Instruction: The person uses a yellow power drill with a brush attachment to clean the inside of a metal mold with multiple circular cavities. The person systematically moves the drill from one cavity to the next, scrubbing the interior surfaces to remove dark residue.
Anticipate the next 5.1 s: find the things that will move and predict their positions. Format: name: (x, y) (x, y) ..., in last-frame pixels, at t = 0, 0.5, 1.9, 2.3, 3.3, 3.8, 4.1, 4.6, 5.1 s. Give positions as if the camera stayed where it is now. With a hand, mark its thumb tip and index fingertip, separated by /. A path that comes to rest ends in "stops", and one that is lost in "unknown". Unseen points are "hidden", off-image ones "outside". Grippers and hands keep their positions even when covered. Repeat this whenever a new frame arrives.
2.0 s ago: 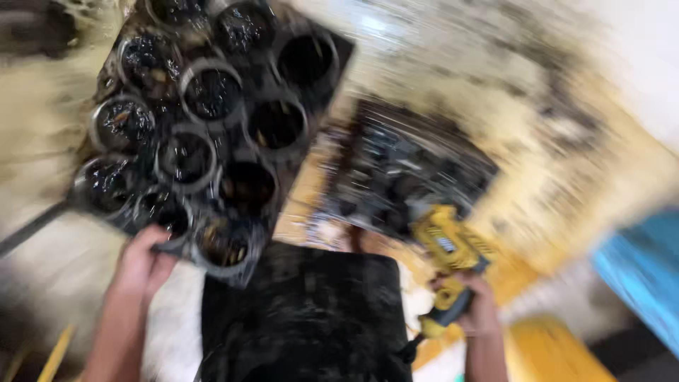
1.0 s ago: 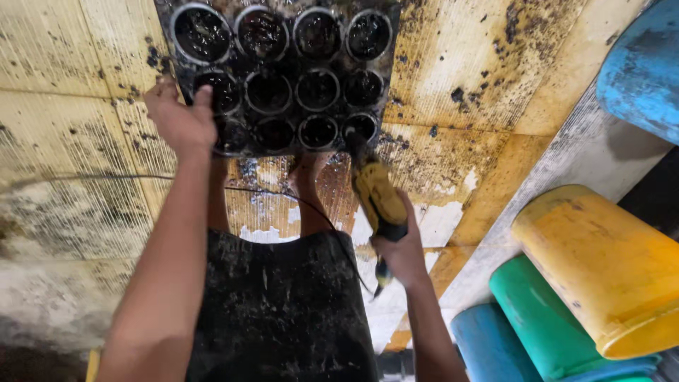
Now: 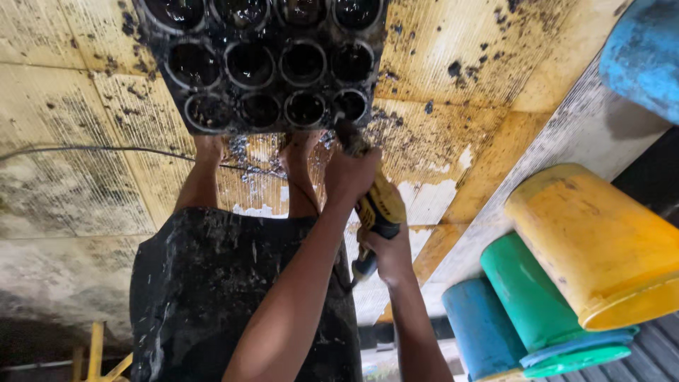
yellow power drill: (377, 199) (347, 193) (337, 198) (333, 207) (332, 196) (295, 210) (283, 200) (287, 210) (284, 201)
left hand: (382, 153)/(365, 162) (346, 158)/(339, 151) (336, 155)/(328, 159) (341, 155)/(331, 162) (336, 153)/(324, 163) (291, 164)/(295, 169) (285, 160)/(290, 166) (291, 165)/(291, 173) (290, 158)/(291, 168)
right hand: (362, 238)/(387, 191) (332, 239)/(360, 190) (318, 243)/(347, 190) (315, 245)/(343, 195) (312, 233)/(344, 184) (279, 257)/(307, 199) (260, 244)/(290, 190) (262, 247)/(298, 199) (257, 241)/(291, 190)

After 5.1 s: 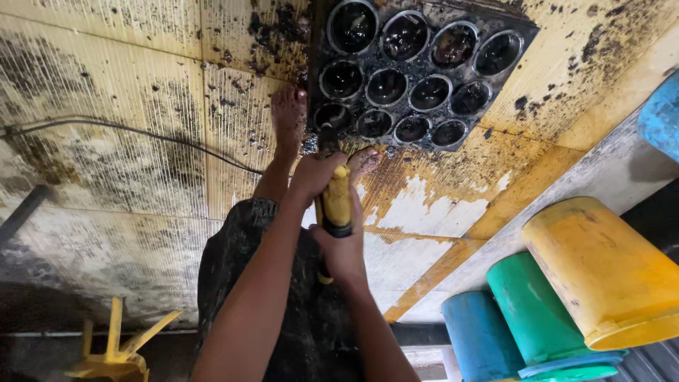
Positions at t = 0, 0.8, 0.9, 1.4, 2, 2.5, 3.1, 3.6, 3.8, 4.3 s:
yellow power drill: (336, 196) (349, 203) (356, 187) (355, 175) (392, 185) (376, 173) (403, 174) (401, 171) (420, 204) (431, 194)
left hand: (347, 157)/(343, 165) (354, 150)/(356, 153) (357, 137)/(357, 143) (355, 126)/(353, 139) (396, 135)/(381, 145) (378, 127)/(379, 139) (409, 130)/(402, 138) (402, 126)/(398, 135) (423, 153)/(414, 159) (442, 149)/(425, 160)
right hand: (311, 230)/(349, 187) (328, 234)/(363, 186) (331, 223)/(369, 173) (328, 204)/(365, 158) (371, 214)/(404, 169) (356, 211)/(395, 160) (380, 204)/(421, 165) (381, 205)/(424, 158) (399, 231)/(439, 187) (406, 218)/(448, 185)

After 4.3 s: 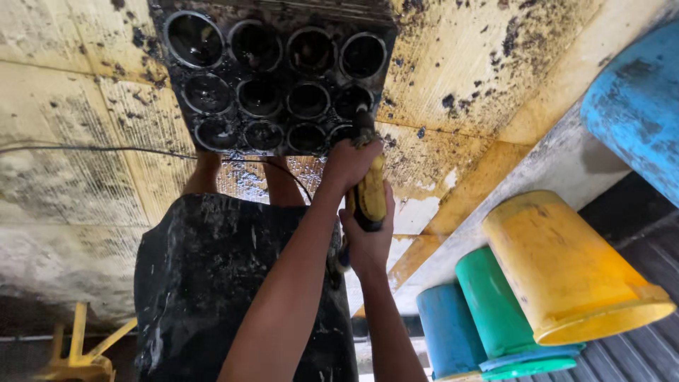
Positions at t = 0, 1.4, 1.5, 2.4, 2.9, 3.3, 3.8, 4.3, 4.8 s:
yellow power drill: (369, 189) (383, 140) (379, 152) (401, 148) (400, 177) (377, 160) (374, 161) (324, 153) (324, 147)
left hand: (377, 143)/(365, 154) (387, 96)/(375, 110) (388, 93)/(376, 108) (400, 98)/(387, 116) (400, 118)/(383, 136) (384, 107)/(369, 127) (380, 105)/(366, 129) (319, 106)/(323, 121) (325, 92)/(324, 111)
right hand: (343, 215)/(383, 179) (358, 185)/(396, 138) (353, 186)/(394, 139) (380, 182)/(412, 130) (381, 215)/(413, 164) (356, 196)/(388, 149) (348, 187)/(366, 162) (304, 193)/(336, 137) (300, 183)/(336, 130)

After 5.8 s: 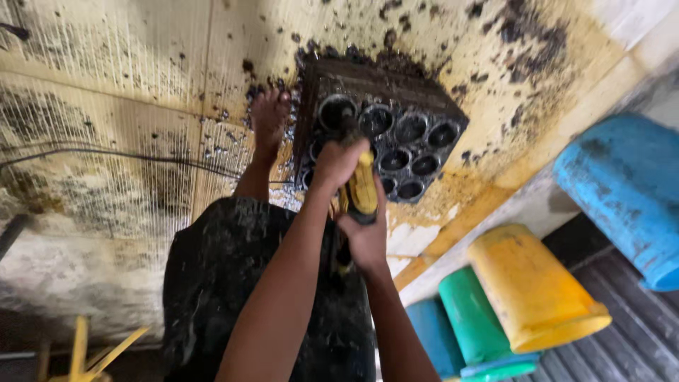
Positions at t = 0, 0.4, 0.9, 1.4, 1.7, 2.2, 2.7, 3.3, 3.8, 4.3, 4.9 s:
yellow power drill: (361, 184) (368, 170) (443, 184) (459, 199) (460, 234) (477, 267) (395, 226) (407, 231) (412, 230) (388, 228) (389, 216)
black twelve-cavity metal mold: hidden hidden outside outside (255, 140) (364, 109) (407, 143) stops
left hand: (361, 144)/(355, 157) (360, 133)/(359, 148) (65, 51)/(84, 67) outside/(18, 177) (248, 206)/(258, 202) (338, 161)/(345, 164) (405, 190)/(395, 195) (412, 196)/(402, 201) (419, 199)/(406, 204) (396, 197)/(382, 191) (395, 187)/(384, 192)
right hand: (343, 217)/(371, 176) (353, 205)/(377, 160) (422, 182)/(431, 157) (498, 239)/(493, 223) (474, 258)/(457, 247) (478, 298)/(475, 279) (382, 252)/(409, 216) (391, 252)/(419, 220) (398, 252)/(420, 226) (374, 254)/(400, 220) (376, 242)/(402, 212)

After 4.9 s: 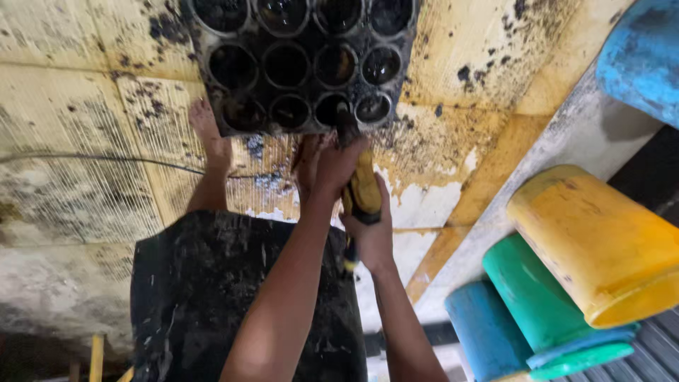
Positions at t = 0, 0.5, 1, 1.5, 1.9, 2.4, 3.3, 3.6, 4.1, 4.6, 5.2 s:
yellow power drill: (362, 183) (323, 203) (337, 191) (342, 186) (324, 225) (302, 192) (305, 188) (318, 180) (309, 171) (308, 181) (327, 153)
left hand: (365, 144)/(358, 155) (324, 155)/(324, 159) (339, 146)/(333, 155) (340, 147)/(329, 154) (329, 172)/(323, 172) (308, 156)/(308, 163) (311, 147)/(310, 161) (315, 124)/(318, 136) (314, 117)/(315, 131) (303, 129)/(307, 142) (329, 100)/(329, 120)
right hand: (345, 218)/(376, 174) (312, 247)/(338, 189) (318, 225)/(327, 182) (324, 220)/(349, 172) (300, 259)/(336, 207) (276, 231)/(317, 179) (277, 219)/(317, 173) (294, 222)/(326, 159) (284, 210)/(319, 148) (288, 223)/(316, 164) (300, 188)/(339, 135)

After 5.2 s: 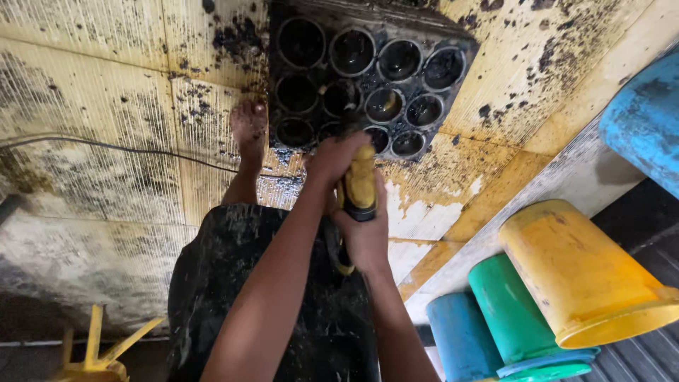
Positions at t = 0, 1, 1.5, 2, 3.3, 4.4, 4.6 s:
yellow power drill: (359, 180) (390, 185) (419, 217) (416, 199) (439, 193) (396, 187) (386, 164)
left hand: (363, 132)/(357, 146) (391, 154)/(386, 160) (425, 163)/(413, 162) (422, 154)/(412, 164) (434, 145)/(418, 157) (396, 135)/(393, 145) (387, 120)/(381, 137)
right hand: (336, 212)/(374, 167) (372, 220)/(407, 179) (397, 248)/(439, 201) (401, 233)/(431, 187) (425, 229)/(449, 172) (376, 228)/(410, 171) (364, 199)/(398, 156)

